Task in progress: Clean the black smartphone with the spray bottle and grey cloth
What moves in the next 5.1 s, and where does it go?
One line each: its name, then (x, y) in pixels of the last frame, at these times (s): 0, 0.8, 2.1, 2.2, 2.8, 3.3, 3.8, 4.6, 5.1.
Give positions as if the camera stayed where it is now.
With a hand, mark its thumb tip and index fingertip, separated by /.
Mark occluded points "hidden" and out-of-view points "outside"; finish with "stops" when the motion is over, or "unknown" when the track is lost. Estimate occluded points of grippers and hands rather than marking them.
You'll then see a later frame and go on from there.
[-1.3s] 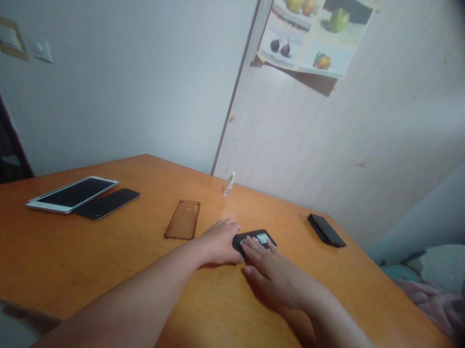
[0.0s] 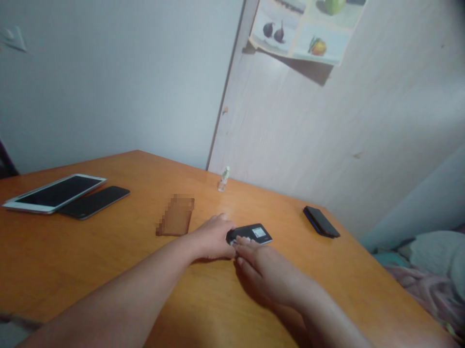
small grey cloth: (235, 243) (237, 235) (260, 238) (260, 238) (267, 234) (251, 232) (257, 235) (266, 241) (258, 236)
left hand: (235, 253)/(236, 240) (234, 251)/(235, 221) (233, 254)/(235, 235) (233, 254)/(235, 240) (234, 253)/(235, 241) (232, 252)/(236, 228) (233, 251)/(235, 214) (234, 253)/(237, 239) (234, 252)/(236, 239)
right hand: (245, 255)/(236, 246) (241, 242)/(233, 237) (261, 247)/(254, 240) (260, 246)/(253, 239) (262, 245)/(258, 241) (251, 242)/(246, 233) (238, 240)/(230, 231) (267, 243)/(263, 250) (262, 240)/(258, 240)

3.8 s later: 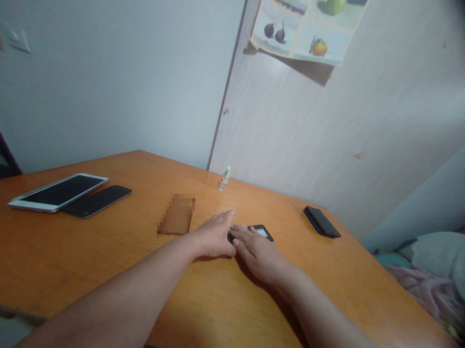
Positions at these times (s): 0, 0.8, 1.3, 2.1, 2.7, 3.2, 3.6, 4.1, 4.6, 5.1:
small grey cloth: (258, 235) (267, 240) (258, 236) (271, 234) (261, 230) (260, 229) (260, 229) (271, 225) (263, 228) (259, 228)
left hand: (234, 250)/(235, 213) (235, 252)/(237, 238) (234, 251)/(236, 238) (239, 248)/(237, 234) (240, 237)/(236, 239) stops
right hand: (239, 239)/(231, 231) (267, 243)/(263, 249) (262, 240)/(258, 239) (272, 238)/(271, 234) (266, 232)/(263, 228) (263, 231)/(258, 230) (266, 230)/(262, 228) (272, 228)/(272, 227) (264, 231)/(266, 228) (258, 231)/(260, 229)

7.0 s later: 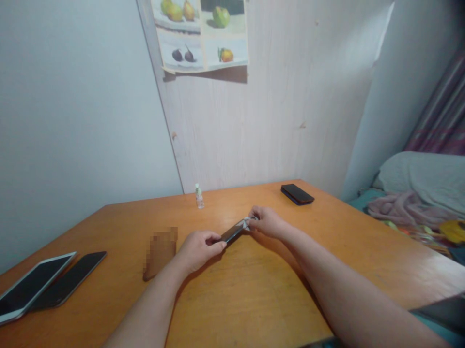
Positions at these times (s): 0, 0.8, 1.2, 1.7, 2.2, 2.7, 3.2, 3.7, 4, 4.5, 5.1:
black smartphone with white sticker: (232, 233) (234, 233) (231, 224) (222, 221) (219, 230) (221, 236) (225, 234) stops
small grey cloth: (248, 223) (252, 217) (251, 209) (232, 222) (237, 221) (241, 220) (245, 217) (243, 220) (244, 217) (242, 221) (242, 222)
left hand: (225, 245)/(224, 247) (223, 253)/(225, 241) (220, 244)/(221, 230) (219, 226)/(216, 222) (218, 224)/(222, 232) (221, 237)/(224, 227) (222, 239)/(225, 233) (227, 244)/(234, 235) (226, 244)/(220, 254) stops
right hand: (250, 223)/(252, 222) (250, 219)/(253, 222) (248, 214)/(247, 213) (238, 229)/(229, 209) unknown

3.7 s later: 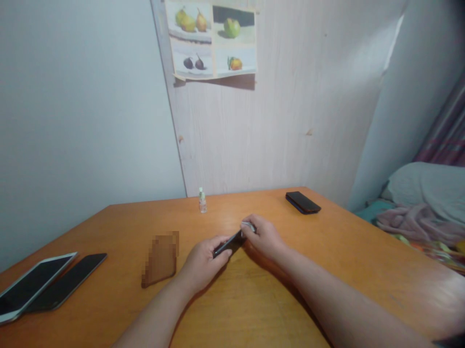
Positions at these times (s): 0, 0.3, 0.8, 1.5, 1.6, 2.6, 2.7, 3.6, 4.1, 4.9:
left hand: (230, 253)/(237, 243) (228, 253)/(222, 263) (228, 251)/(223, 261) (227, 250)/(222, 261) (228, 251)/(222, 262) (230, 251)/(227, 261) stops
right hand: (245, 226)/(244, 230) (247, 223)/(244, 225) (247, 229)/(239, 227) (248, 230)/(240, 231) (247, 230)/(239, 232) (236, 246)/(224, 246) (240, 242)/(228, 240) (244, 227)/(243, 227) (244, 231)/(240, 225) (246, 233)/(239, 228)

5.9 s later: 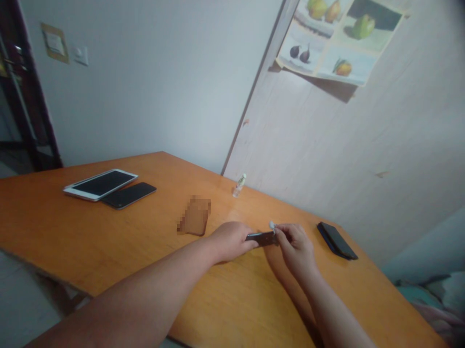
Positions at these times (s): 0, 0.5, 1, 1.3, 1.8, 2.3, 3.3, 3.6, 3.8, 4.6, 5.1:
small grey cloth: (274, 231) (274, 235) (275, 237) (257, 236) (258, 232) (271, 233) (275, 237) (282, 237) (280, 235) stops
right hand: (277, 230)/(275, 232) (275, 232)/(271, 232) (276, 232)/(271, 234) (263, 240)/(255, 238) (263, 242)/(252, 234) (270, 239)/(261, 230) (281, 235)/(275, 228) (285, 230)/(281, 234) (279, 231)/(278, 237) (284, 229)/(284, 230) (284, 230)/(281, 230)

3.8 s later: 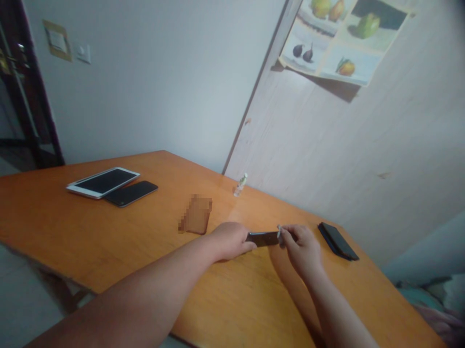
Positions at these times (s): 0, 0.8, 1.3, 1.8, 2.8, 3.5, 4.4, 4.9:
small grey cloth: (281, 235) (284, 234) (281, 234) (283, 235) (278, 234) (262, 232) (282, 229) (281, 229)
right hand: (281, 231)/(279, 236) (285, 229)/(285, 230) (286, 230)/(283, 230) (288, 229)/(288, 230) (280, 234)/(275, 233) (266, 238)/(259, 234) (282, 232)/(275, 228) (282, 232)/(275, 228)

